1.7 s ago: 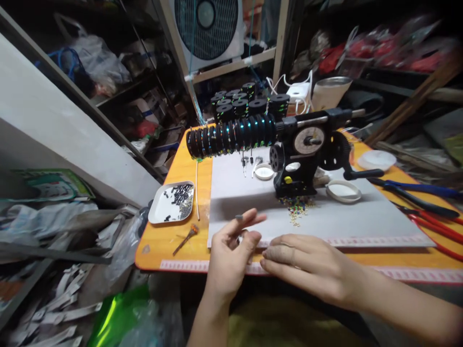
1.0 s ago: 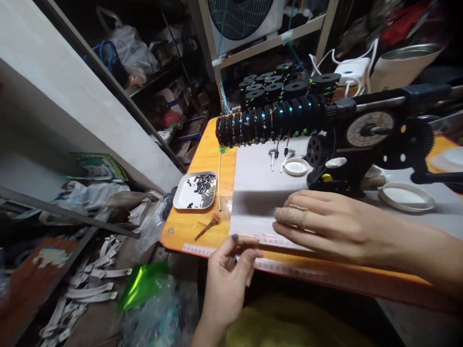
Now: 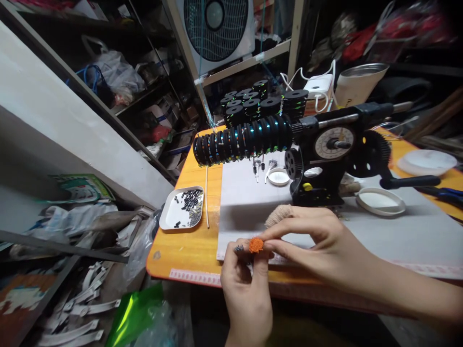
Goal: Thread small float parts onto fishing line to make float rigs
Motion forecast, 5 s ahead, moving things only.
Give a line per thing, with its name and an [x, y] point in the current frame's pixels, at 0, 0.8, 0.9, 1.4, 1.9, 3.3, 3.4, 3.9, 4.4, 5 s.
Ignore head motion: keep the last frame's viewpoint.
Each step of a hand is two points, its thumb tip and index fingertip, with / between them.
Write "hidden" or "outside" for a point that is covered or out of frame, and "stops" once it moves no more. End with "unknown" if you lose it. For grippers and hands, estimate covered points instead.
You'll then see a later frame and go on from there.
orange float stopper bundle on wires: [255, 247] [228, 273] [228, 274] [247, 267] [174, 255] [197, 252] stops
blue-gray float stopper bundle on wires: [239, 250] [213, 274] [214, 275] [231, 266] [160, 258] [217, 268] [216, 277] [224, 290] [229, 266] [176, 262]
left hand: [263, 245]/[259, 253] [229, 261]/[234, 270] [230, 263]/[234, 270] [246, 257]/[250, 265] [184, 246]/[184, 255] [233, 258]/[240, 267] [232, 262]/[237, 269] [234, 271]/[239, 271] [242, 258]/[249, 263] [180, 256]/[188, 260]
right hand: [266, 239]/[261, 246] [267, 250]/[259, 257] [267, 252]/[259, 260] [267, 257]/[255, 261] [279, 243]/[271, 249] [269, 241]/[261, 250] [268, 243]/[259, 253] [265, 250]/[257, 257] [265, 252]/[260, 260] [276, 238]/[265, 236]

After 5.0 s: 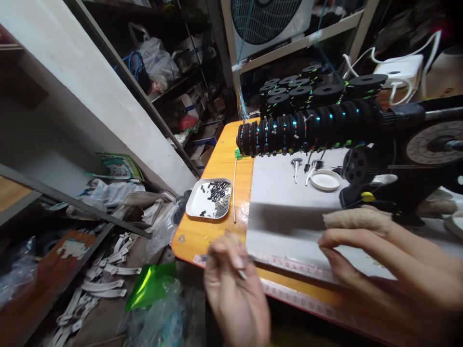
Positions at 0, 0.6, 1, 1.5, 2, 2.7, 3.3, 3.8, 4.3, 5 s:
blue-gray float stopper bundle on wires: [215, 253] [237, 248] [251, 245] [267, 242] [263, 248] [265, 249] [267, 252] [287, 261] [267, 265] [300, 253]
left hand: [219, 247]/[227, 253] [224, 200]/[221, 202] [224, 205]/[219, 206] [296, 249]/[284, 265] [297, 256]/[282, 266] [298, 259]/[285, 267] [294, 265]/[303, 277] [326, 273]/[317, 281] [297, 271]/[299, 273] [334, 260]/[328, 270]
right hand: [331, 251]/[318, 246] [327, 249]/[325, 257] [327, 250]/[319, 261] [330, 258]/[327, 266] [326, 260]/[324, 270] [327, 259]/[322, 267] [331, 276]/[321, 275] [378, 154]/[339, 158] [351, 303]/[324, 297] [342, 250]/[335, 261]

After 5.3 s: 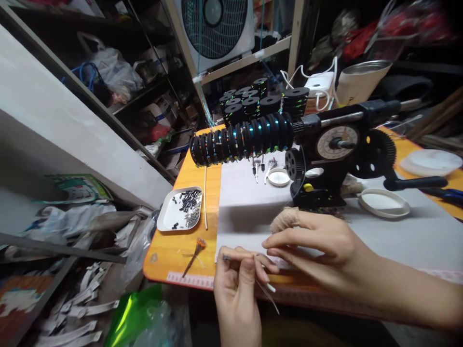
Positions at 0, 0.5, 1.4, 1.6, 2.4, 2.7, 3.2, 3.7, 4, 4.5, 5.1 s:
orange float stopper bundle on wires: [195, 254] [195, 254] [195, 254] [195, 254] [219, 257] [258, 256] [241, 260] [254, 272] [251, 275] [254, 275] [196, 284]
blue-gray float stopper bundle on wires: [227, 257] [226, 278] [232, 237] [214, 258] [196, 265] [234, 264] [220, 269] [237, 295] [235, 299] [241, 301] [178, 324]
left hand: [249, 255]/[253, 272] [241, 264]/[246, 271] [246, 240]/[256, 250] [230, 249]/[238, 258] [218, 254]/[219, 259] [261, 251]/[263, 262] [250, 258]/[253, 264] [250, 267]/[258, 274] [247, 269]/[255, 274] [249, 270]/[255, 274] [199, 271]/[203, 276]
right hand: [277, 245]/[265, 252] [270, 268]/[265, 262] [277, 255]/[269, 261] [280, 248]/[273, 252] [270, 254]/[262, 263] [273, 250]/[263, 253] [275, 242]/[273, 254] [275, 245]/[279, 259] [277, 257]/[269, 263] [276, 250]/[273, 259] [283, 249]/[273, 258]

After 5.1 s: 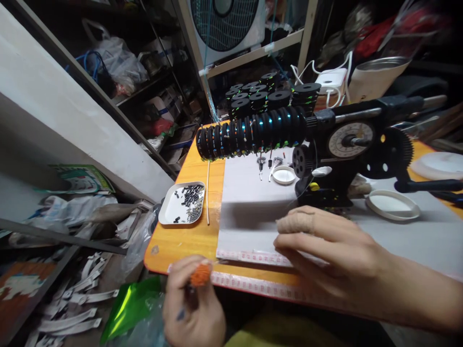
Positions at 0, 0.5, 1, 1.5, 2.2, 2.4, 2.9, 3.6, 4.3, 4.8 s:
orange float stopper bundle on wires: [200, 277] [196, 259] [193, 248] stops
blue-gray float stopper bundle on wires: [180, 315] [199, 251] [271, 254] [243, 280] [254, 271] [227, 286] [205, 278] [269, 260] [247, 286] [254, 282]
left hand: [202, 264]/[206, 269] [205, 251]/[208, 252] [274, 253]/[277, 265] [245, 268]/[254, 274] [253, 265]/[263, 268] [236, 270]/[243, 275] [217, 260]/[218, 270] [272, 256]/[272, 272] [248, 273]/[257, 278] [253, 269]/[262, 276]
right hand: [289, 246]/[279, 255] [280, 250]/[274, 260] [281, 245]/[276, 256] [282, 251]/[271, 260] [282, 255]/[273, 263] [288, 255]/[284, 266] [292, 233]/[292, 242] [281, 256]/[271, 261] [278, 259]/[271, 265] [282, 259]/[276, 268]

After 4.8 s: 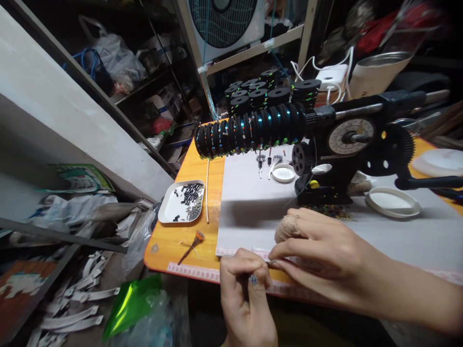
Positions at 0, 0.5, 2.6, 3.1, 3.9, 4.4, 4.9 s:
blue-gray float stopper bundle on wires: [253, 280] [252, 273] hidden hidden hidden [225, 253] [215, 242]

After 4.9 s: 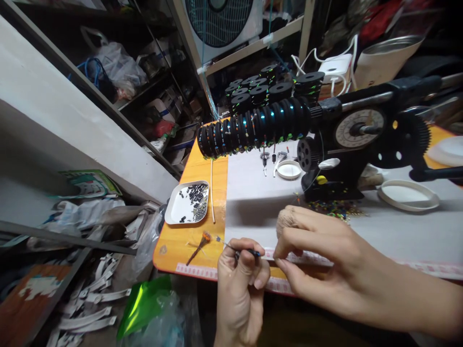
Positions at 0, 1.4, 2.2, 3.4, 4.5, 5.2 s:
blue-gray float stopper bundle on wires: [222, 242] [218, 260] [211, 251] [222, 250] hidden [246, 236]
small black float seat: [255, 254] [265, 253] [259, 256] hidden hidden hidden
left hand: [247, 247]/[249, 249] [264, 256]/[257, 256] [253, 260]/[250, 258] [250, 264]/[254, 274] unknown
right hand: [286, 253]/[289, 272] [276, 258]/[263, 255] [284, 254]/[280, 268] [280, 264]/[265, 247] [293, 270]/[279, 275] [292, 250]/[289, 254]

